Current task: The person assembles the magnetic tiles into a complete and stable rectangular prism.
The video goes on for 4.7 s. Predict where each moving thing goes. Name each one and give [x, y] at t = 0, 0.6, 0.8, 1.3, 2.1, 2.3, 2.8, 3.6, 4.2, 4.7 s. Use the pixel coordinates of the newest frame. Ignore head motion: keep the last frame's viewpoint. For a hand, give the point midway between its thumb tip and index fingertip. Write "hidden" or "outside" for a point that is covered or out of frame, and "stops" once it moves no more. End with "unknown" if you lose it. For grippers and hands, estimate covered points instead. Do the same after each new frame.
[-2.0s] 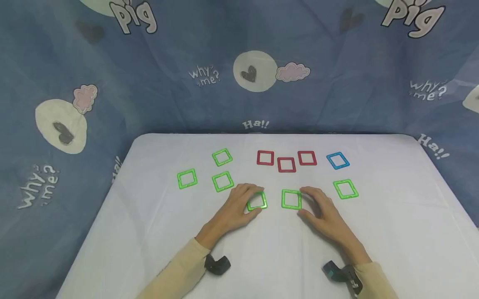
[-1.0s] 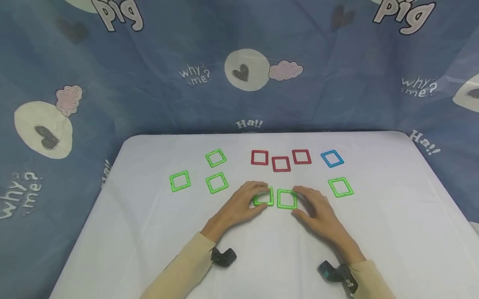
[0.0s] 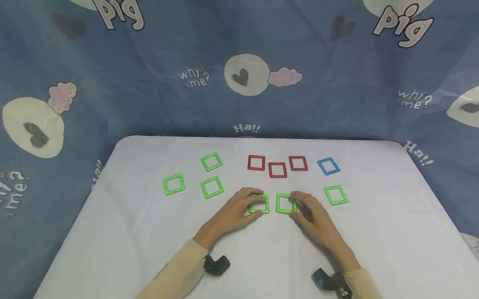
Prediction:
left hand: [257, 207] [256, 207] [256, 207] [256, 208] [256, 208] [256, 207] [257, 204] [234, 192] [183, 180] [174, 181]
right hand: [283, 204] [281, 202] [279, 202] [277, 205] [276, 207] stops

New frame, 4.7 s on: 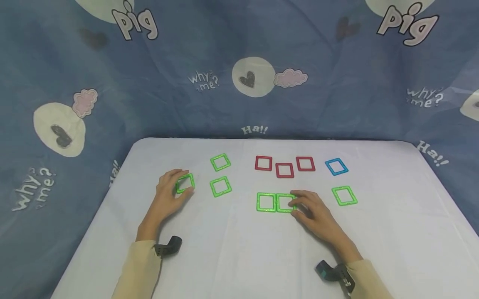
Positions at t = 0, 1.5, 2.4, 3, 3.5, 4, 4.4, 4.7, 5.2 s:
green square magnetic tile: [184, 184] [185, 181] [180, 175] [191, 177] [195, 176] [210, 181] [214, 182] [219, 183] [227, 184]
left hand: [184, 180] [181, 178] [180, 173] [188, 176] [192, 178] [206, 185] [211, 186] [216, 187] [222, 189]

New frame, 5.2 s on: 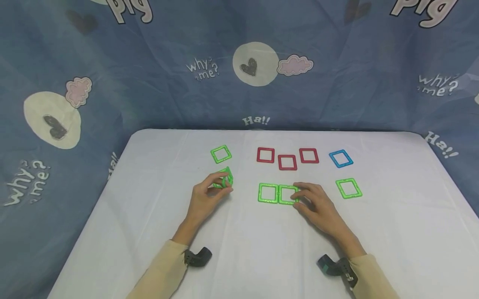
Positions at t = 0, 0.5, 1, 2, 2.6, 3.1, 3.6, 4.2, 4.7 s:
green square magnetic tile: [228, 178] [234, 179] [240, 182] [245, 185] [250, 185] [254, 185] [256, 186] [256, 188] [259, 188]
left hand: [222, 183] [229, 184] [235, 187] [242, 191] [246, 191] [250, 192] stops

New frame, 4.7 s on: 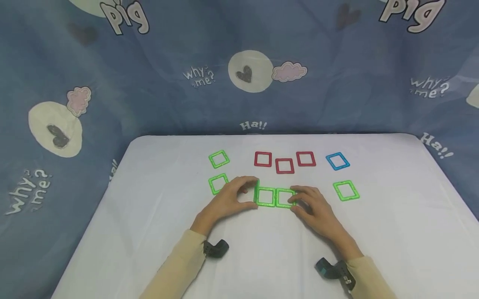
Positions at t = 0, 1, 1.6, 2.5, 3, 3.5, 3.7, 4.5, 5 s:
right hand: [283, 205] [282, 206] [282, 205] [299, 188] [330, 183] [334, 188] [333, 190] [341, 186] [348, 182]

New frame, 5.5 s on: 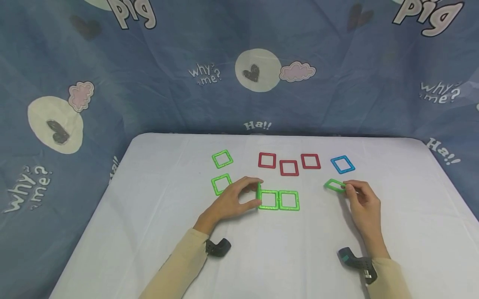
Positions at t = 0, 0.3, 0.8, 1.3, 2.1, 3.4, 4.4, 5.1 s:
green square magnetic tile: [336, 186] [328, 187] [315, 185] [309, 184] [299, 182] [276, 182] [271, 185] [270, 186]
right hand: [338, 184] [329, 184] [316, 183] [309, 181] [299, 180] [277, 178] [271, 181] [269, 181]

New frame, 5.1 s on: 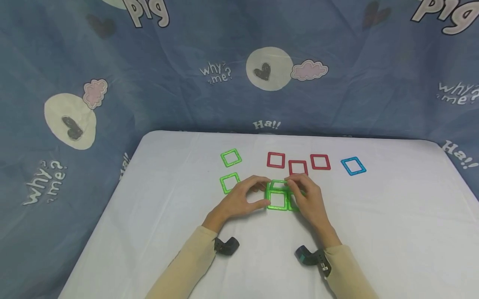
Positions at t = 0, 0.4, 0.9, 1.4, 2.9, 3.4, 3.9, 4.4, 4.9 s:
right hand: [279, 181] [278, 182] [278, 182] [277, 183] [293, 176] [303, 175] [308, 175] stops

